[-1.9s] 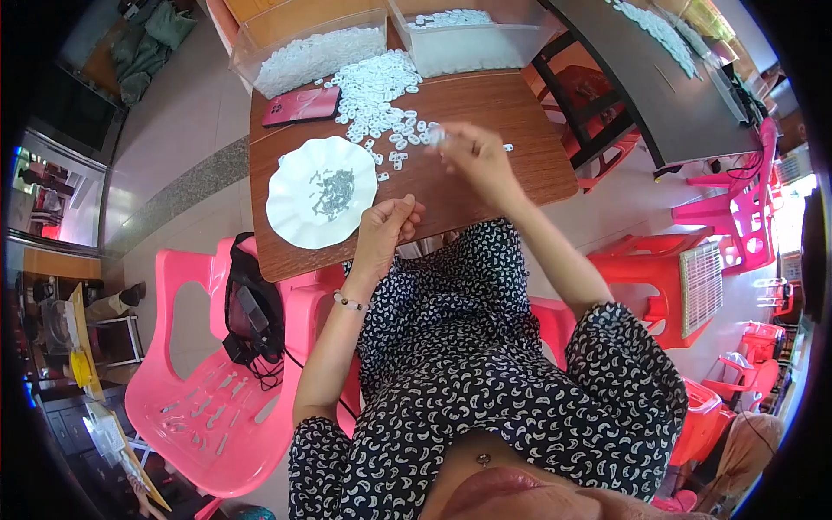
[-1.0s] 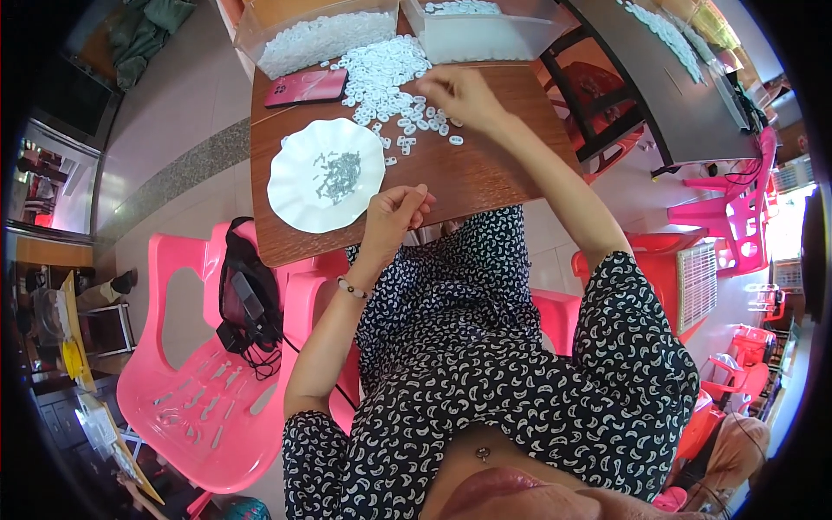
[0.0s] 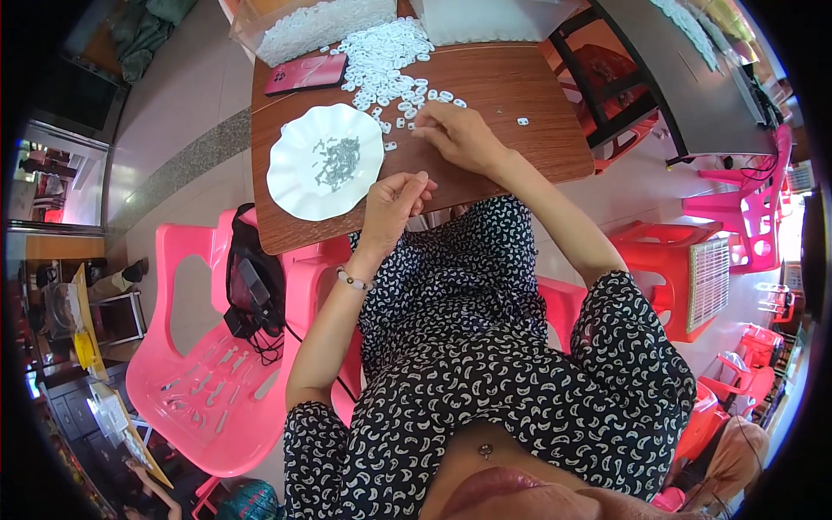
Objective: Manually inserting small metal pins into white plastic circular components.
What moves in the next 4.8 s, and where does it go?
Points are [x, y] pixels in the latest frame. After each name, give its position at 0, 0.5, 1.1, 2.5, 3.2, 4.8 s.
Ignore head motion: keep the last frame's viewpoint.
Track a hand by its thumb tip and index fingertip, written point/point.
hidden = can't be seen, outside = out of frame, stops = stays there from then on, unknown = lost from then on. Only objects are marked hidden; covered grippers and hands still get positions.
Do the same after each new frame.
small white two-hole plastic insert: [412, 126] [455, 170] [441, 189] [463, 154] [456, 163] [445, 183]
left hand: [424, 175]/[434, 189] [441, 175]/[449, 180] [443, 191]/[443, 193] [391, 178]/[400, 172] [306, 153]/[301, 152] [438, 181]/[451, 206]
right hand: [419, 134]/[423, 126] [461, 166]/[449, 158] [453, 186]/[431, 170] [464, 158]/[467, 161] [459, 166]/[463, 170] [449, 188]/[454, 180]

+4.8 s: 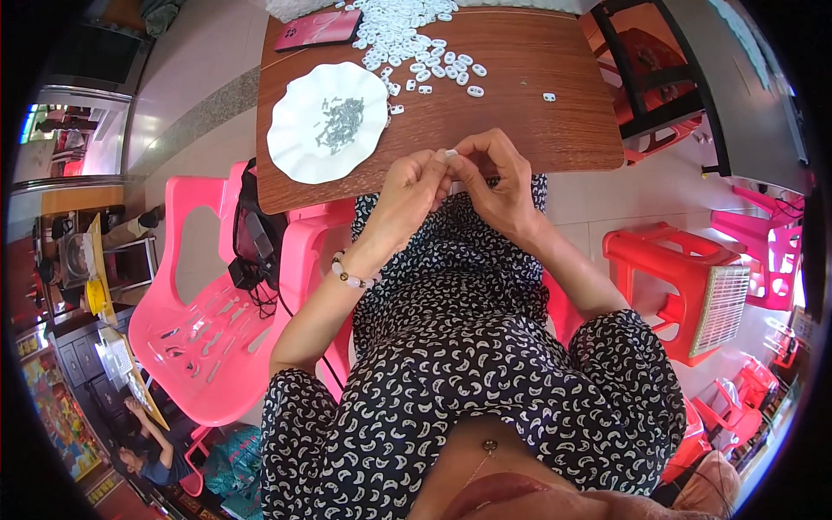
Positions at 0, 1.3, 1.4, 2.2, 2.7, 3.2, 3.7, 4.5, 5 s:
small white two-hole plastic insert: [450, 153] [450, 146] [448, 151] [447, 160] [445, 164] [445, 162] [449, 157] [446, 160] [507, 107]
small metal pin: hidden hidden hidden hidden hidden hidden [438, 160] [439, 160] [498, 105]
left hand: [443, 150]/[456, 178] [434, 159]/[440, 160] [434, 158]/[440, 159] [437, 165]/[441, 167] [435, 166]/[437, 170] [435, 167]/[439, 169] [422, 156]/[436, 165] [434, 162]/[440, 166] [440, 106]/[435, 95]
right hand: [454, 160]/[461, 151] [456, 150]/[457, 152] [456, 151]/[455, 154] [455, 157]/[456, 162] [452, 160]/[456, 165] [451, 159]/[456, 165] [457, 154]/[458, 160] [453, 154]/[455, 163] [515, 106]/[508, 111]

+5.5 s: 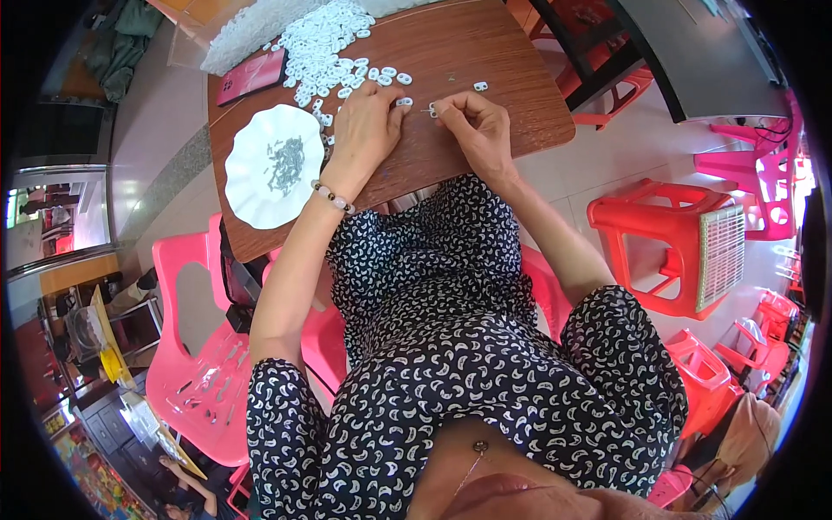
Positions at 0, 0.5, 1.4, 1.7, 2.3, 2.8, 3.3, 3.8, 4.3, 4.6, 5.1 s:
small white two-hole plastic insert: [433, 110] [431, 110] [431, 110] [430, 116] [398, 164] [397, 162] [396, 166] [392, 176] [398, 184] [399, 182] [396, 190]
white oval plastic shell: [404, 101] [404, 110] [389, 132] [381, 146] [378, 165] [380, 166] [386, 168] [381, 177] [384, 188] stops
small metal pin: [425, 110] [423, 111] [423, 110] [421, 117] [391, 165] [392, 164] hidden hidden hidden hidden hidden
left hand: [405, 107]/[400, 96] [413, 118]/[400, 106] [387, 132]/[395, 125] [376, 149]/[383, 139] [369, 171]/[377, 157] [371, 172]/[379, 158] [379, 174]/[384, 160] [371, 181]/[382, 167] [367, 184]/[382, 177] [365, 184]/[384, 181] [372, 187]/[388, 186]
right hand: [440, 107]/[438, 111] [439, 107]/[437, 111] [437, 107]/[438, 112] [432, 114]/[433, 122] [402, 159]/[410, 164] [403, 157]/[411, 161] [400, 160]/[407, 165] [393, 180]/[396, 171] [395, 198]/[378, 170] [396, 195]/[382, 169] [393, 208]/[377, 170]

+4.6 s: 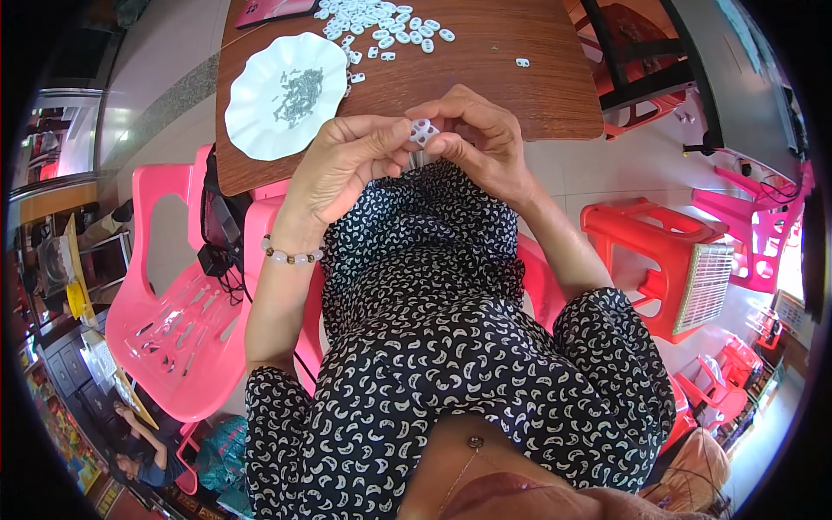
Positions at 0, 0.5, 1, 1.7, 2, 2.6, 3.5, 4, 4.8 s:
white oval plastic shell: [421, 131] [419, 138] [423, 137] [425, 145] [427, 144] [420, 121] [417, 126] [414, 119] outside
left hand: [393, 127]/[411, 129] [399, 132]/[414, 135] [402, 132]/[416, 141] [403, 143]/[415, 149] [405, 146]/[416, 152] [398, 123]/[415, 126] [399, 122]/[411, 129] [396, 116]/[410, 122] [412, 125]/[408, 127]
right hand: [424, 145]/[414, 114] [417, 158]/[408, 114] [417, 159]/[399, 120] [414, 160]/[397, 131] [412, 158]/[399, 133] [426, 136]/[399, 101] [416, 138]/[400, 115] [415, 135]/[396, 105] outside

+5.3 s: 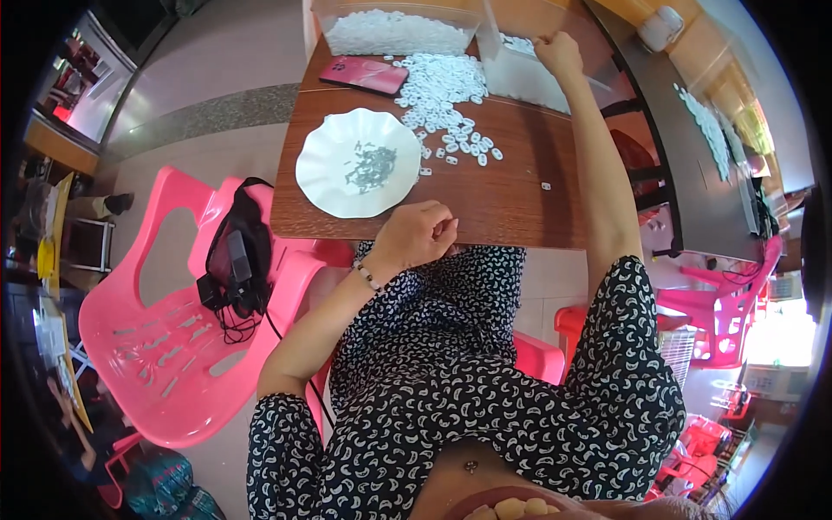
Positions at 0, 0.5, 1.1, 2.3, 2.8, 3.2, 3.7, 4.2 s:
left hand: [455, 223]/[445, 225] [454, 224]/[445, 226] [452, 225]/[442, 227] [429, 93]/[423, 88] [440, 109]/[436, 105] [455, 119]/[458, 107] [446, 131]/[458, 117] [440, 161]/[445, 151]
right hand: [536, 37]/[542, 38] [478, 144]/[476, 139] [453, 164]/[457, 158] [508, 188]/[509, 182] stops

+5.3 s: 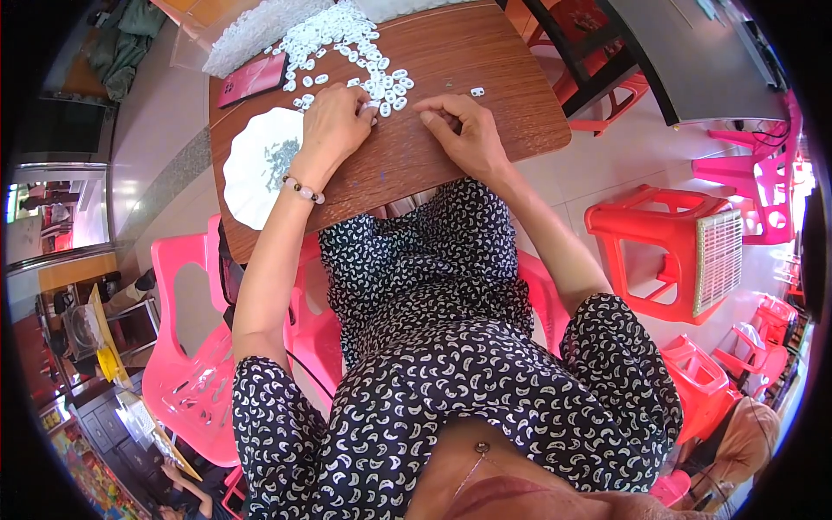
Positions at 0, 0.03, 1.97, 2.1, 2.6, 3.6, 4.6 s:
left hand: [372, 112]/[364, 105] [372, 111]/[364, 105] [386, 146]/[389, 140] [376, 151]/[380, 143] [369, 156]/[370, 150] [263, 166]/[259, 169] [358, 184]/[362, 206]
right hand: [426, 118]/[422, 106] [425, 117]/[420, 107] [432, 104]/[432, 102] [432, 105]/[433, 102] [436, 107]/[435, 104] [433, 105]/[430, 98] [374, 196]/[371, 187]

